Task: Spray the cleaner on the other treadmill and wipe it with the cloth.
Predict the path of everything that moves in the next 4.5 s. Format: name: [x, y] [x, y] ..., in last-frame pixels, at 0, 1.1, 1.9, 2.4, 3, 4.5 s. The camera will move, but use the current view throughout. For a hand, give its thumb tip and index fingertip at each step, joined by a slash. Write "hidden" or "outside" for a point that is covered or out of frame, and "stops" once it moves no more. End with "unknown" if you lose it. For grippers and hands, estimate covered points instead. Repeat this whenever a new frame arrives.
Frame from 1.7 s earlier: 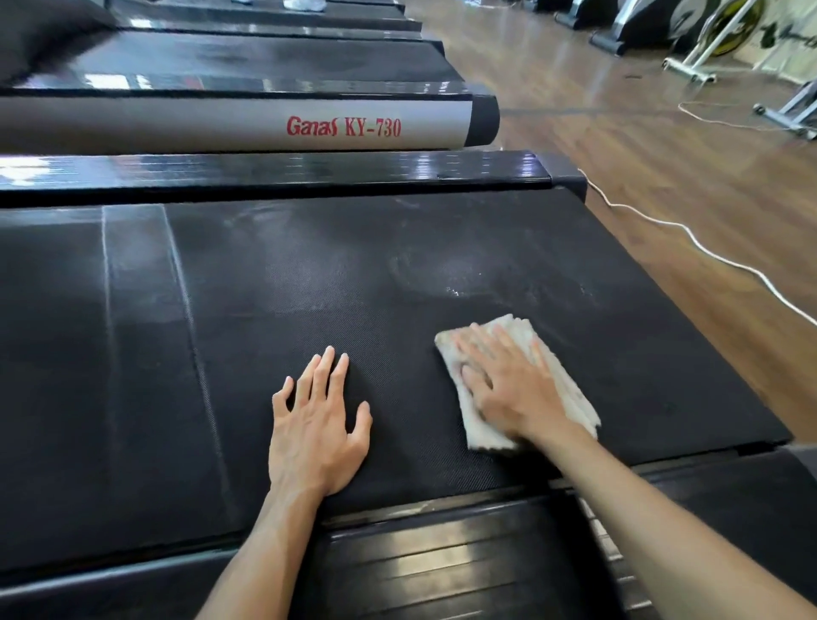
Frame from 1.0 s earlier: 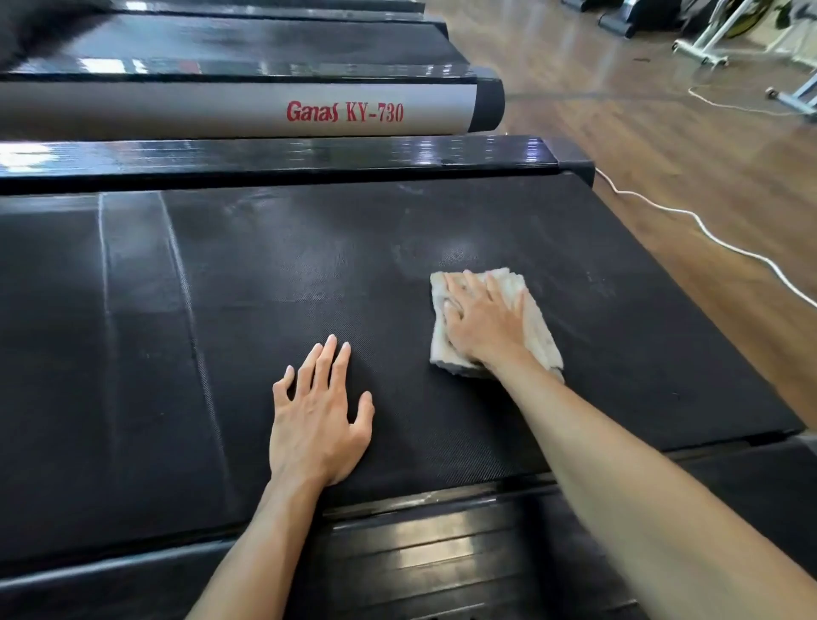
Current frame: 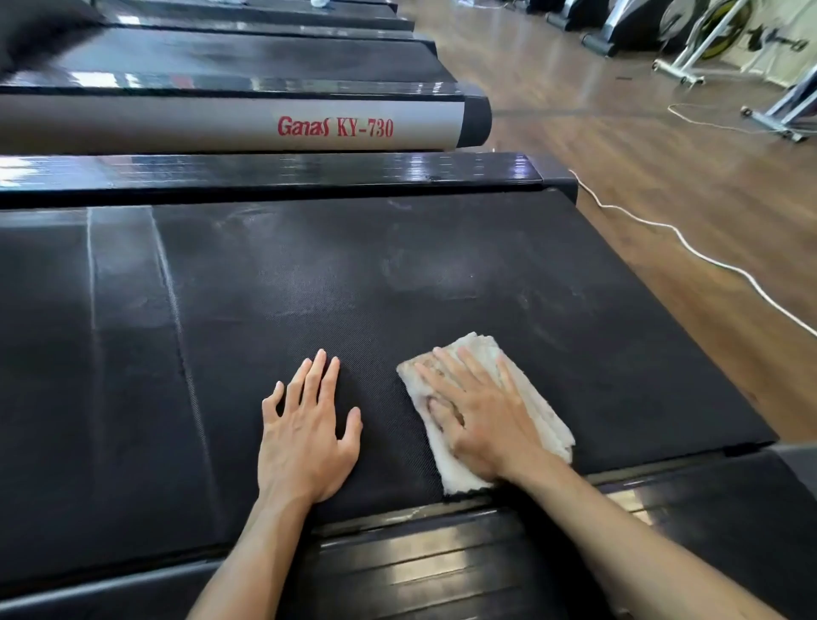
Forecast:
folded off-white cleaning cloth: [483, 413] [481, 426] [490, 353] [478, 378] [462, 364] [463, 301]
left hand: [353, 408]/[332, 361] [352, 408]/[331, 360] [351, 407]/[331, 359] [351, 408]/[332, 361] [350, 409]/[330, 365] [339, 306]/[324, 276]
right hand: [437, 401]/[420, 363] [432, 421]/[413, 382] [447, 339]/[440, 310] [439, 372]/[418, 340] [417, 358]/[401, 327] [427, 283]/[427, 259]

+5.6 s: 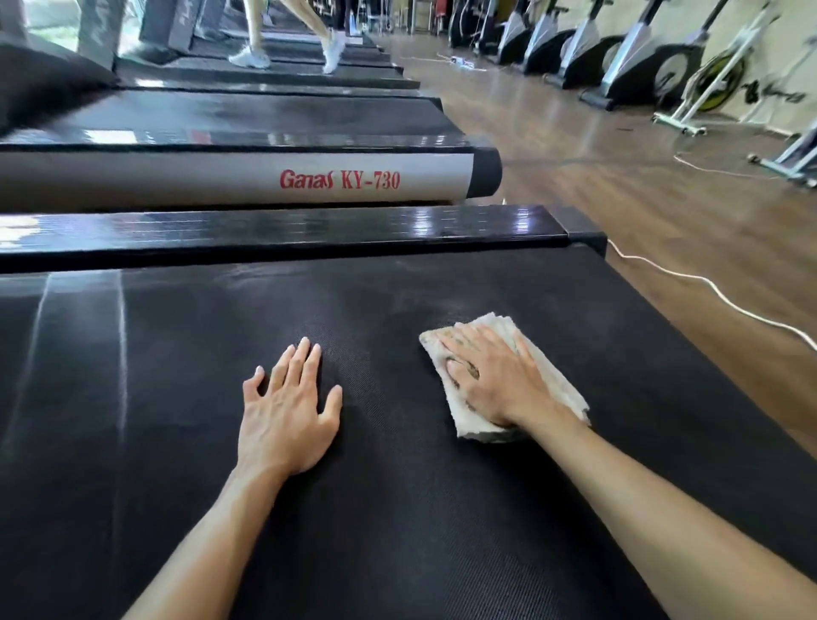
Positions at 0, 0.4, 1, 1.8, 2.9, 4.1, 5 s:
folded off-white cleaning cloth: [500, 378] [423, 374] [425, 375] [478, 400] [412, 329] [411, 323] [606, 601]
left hand: [333, 380]/[313, 339] [334, 379]/[313, 339] [334, 381]/[313, 339] [333, 381]/[311, 338] [334, 384]/[313, 339] [330, 382]/[309, 341] outside/[441, 522]
right hand: [455, 357]/[444, 330] [376, 361]/[363, 334] [376, 359]/[366, 334] [426, 389]/[414, 353] [375, 317]/[362, 307] [375, 309]/[364, 296] [561, 597]/[510, 499]

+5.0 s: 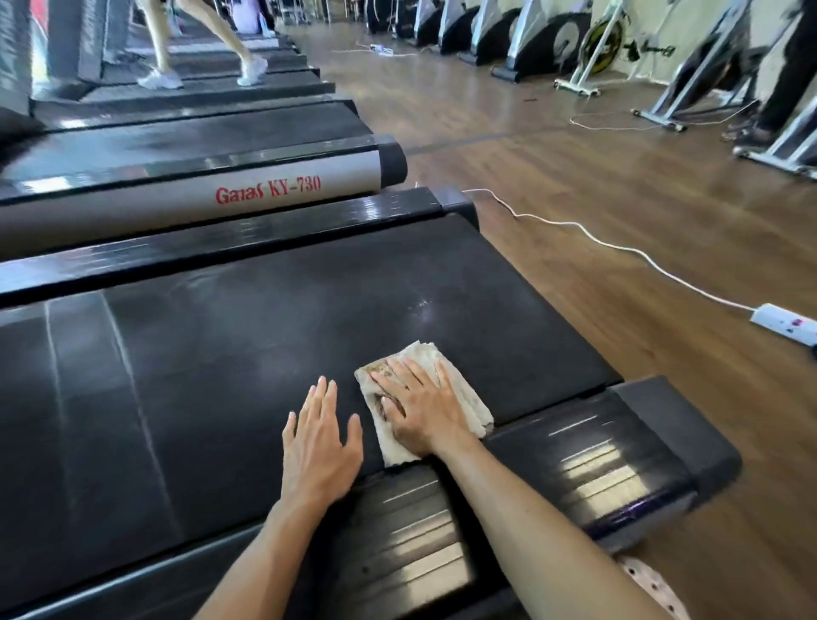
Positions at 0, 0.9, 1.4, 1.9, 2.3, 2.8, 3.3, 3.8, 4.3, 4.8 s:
folded off-white cleaning cloth: [421, 401] [496, 378] [466, 387] [442, 378] [464, 351] [473, 351] [482, 353] [479, 367] [465, 361] [435, 345]
left hand: [351, 412]/[325, 375] [374, 386]/[354, 357] stops
right hand: [388, 396]/[375, 368] [460, 367]/[464, 341] [427, 383]/[414, 355] [402, 375]/[394, 347] [426, 343]/[423, 318] [434, 343]/[433, 319] [443, 348]/[438, 323] [446, 368]/[430, 344] [431, 364]/[415, 339] [401, 349]/[388, 327]

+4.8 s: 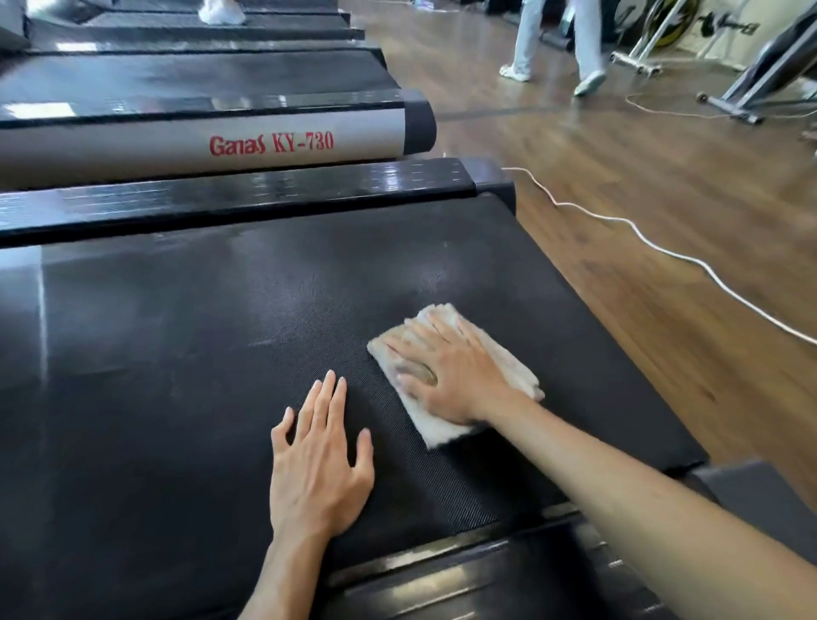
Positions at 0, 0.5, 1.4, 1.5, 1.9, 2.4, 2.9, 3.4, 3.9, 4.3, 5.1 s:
folded off-white cleaning cloth: [449, 373] [425, 334] [493, 355] [481, 313] [486, 338] [441, 318] [423, 292] [404, 263] [415, 235] [443, 232] [493, 428]
left hand: [363, 431]/[340, 378] [363, 429]/[338, 373] [362, 428]/[338, 377] [364, 431]/[340, 379] [338, 307]/[323, 282] [334, 294]/[314, 265] [334, 294]/[314, 267] [336, 295]/[315, 266] [335, 296]/[315, 266] [335, 295]/[313, 264] [379, 421]/[355, 368]
right hand: [403, 375]/[390, 340] [379, 327]/[374, 300] [461, 345]/[441, 314] [450, 302]/[438, 278] [453, 326]/[436, 300] [410, 310]/[391, 288] [394, 287]/[378, 279] [373, 255]/[366, 246] [387, 220]/[385, 227] [420, 219]/[417, 210] [449, 437]/[439, 393]

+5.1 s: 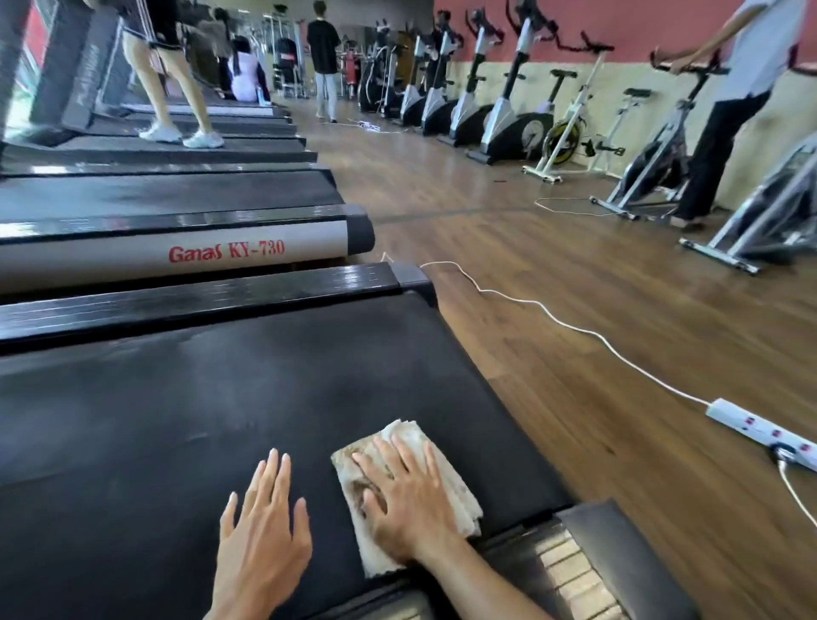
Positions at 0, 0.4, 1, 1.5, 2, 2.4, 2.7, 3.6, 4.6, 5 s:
folded off-white cleaning cloth: [403, 495] [480, 478] [459, 454] [471, 439] [485, 452] [491, 442] [472, 475] [441, 388] [432, 348] [439, 358]
left hand: [301, 496]/[282, 451] [356, 495]/[336, 449] [362, 477]/[345, 435] [363, 476]/[346, 434] [364, 475]/[347, 432] [363, 475]/[346, 434] [366, 455]/[346, 409] [340, 386]/[326, 357] stops
right hand: [365, 507]/[359, 467] [450, 470]/[436, 433] [422, 446]/[418, 413] [435, 428]/[432, 399] [448, 442]/[444, 412] [459, 426]/[460, 398] [434, 470]/[426, 434] [409, 381]/[408, 358] [405, 336]/[403, 324] [416, 347]/[413, 330]

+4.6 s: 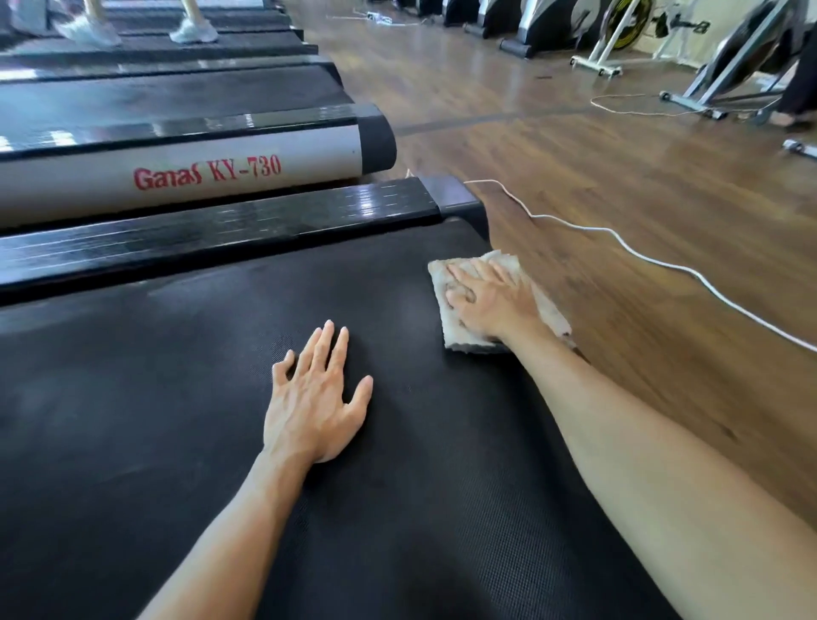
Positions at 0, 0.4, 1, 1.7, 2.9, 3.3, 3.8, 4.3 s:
folded off-white cleaning cloth: [495, 304] [508, 319] [496, 292] [470, 334] [486, 272] [587, 390] [696, 522] [536, 333]
left hand: [365, 374]/[342, 325] [366, 374]/[341, 324] [364, 374]/[340, 322] [366, 373]/[343, 324] [363, 371]/[340, 317] [365, 373]/[340, 324] [449, 410]/[424, 349] [453, 412]/[437, 350]
right hand: [456, 288]/[450, 268] [474, 305]/[466, 278] [462, 275]/[459, 257] [428, 327]/[418, 300] [469, 252]/[472, 233] [563, 361]/[560, 325] [648, 478]/[649, 425] [515, 298]/[522, 275]

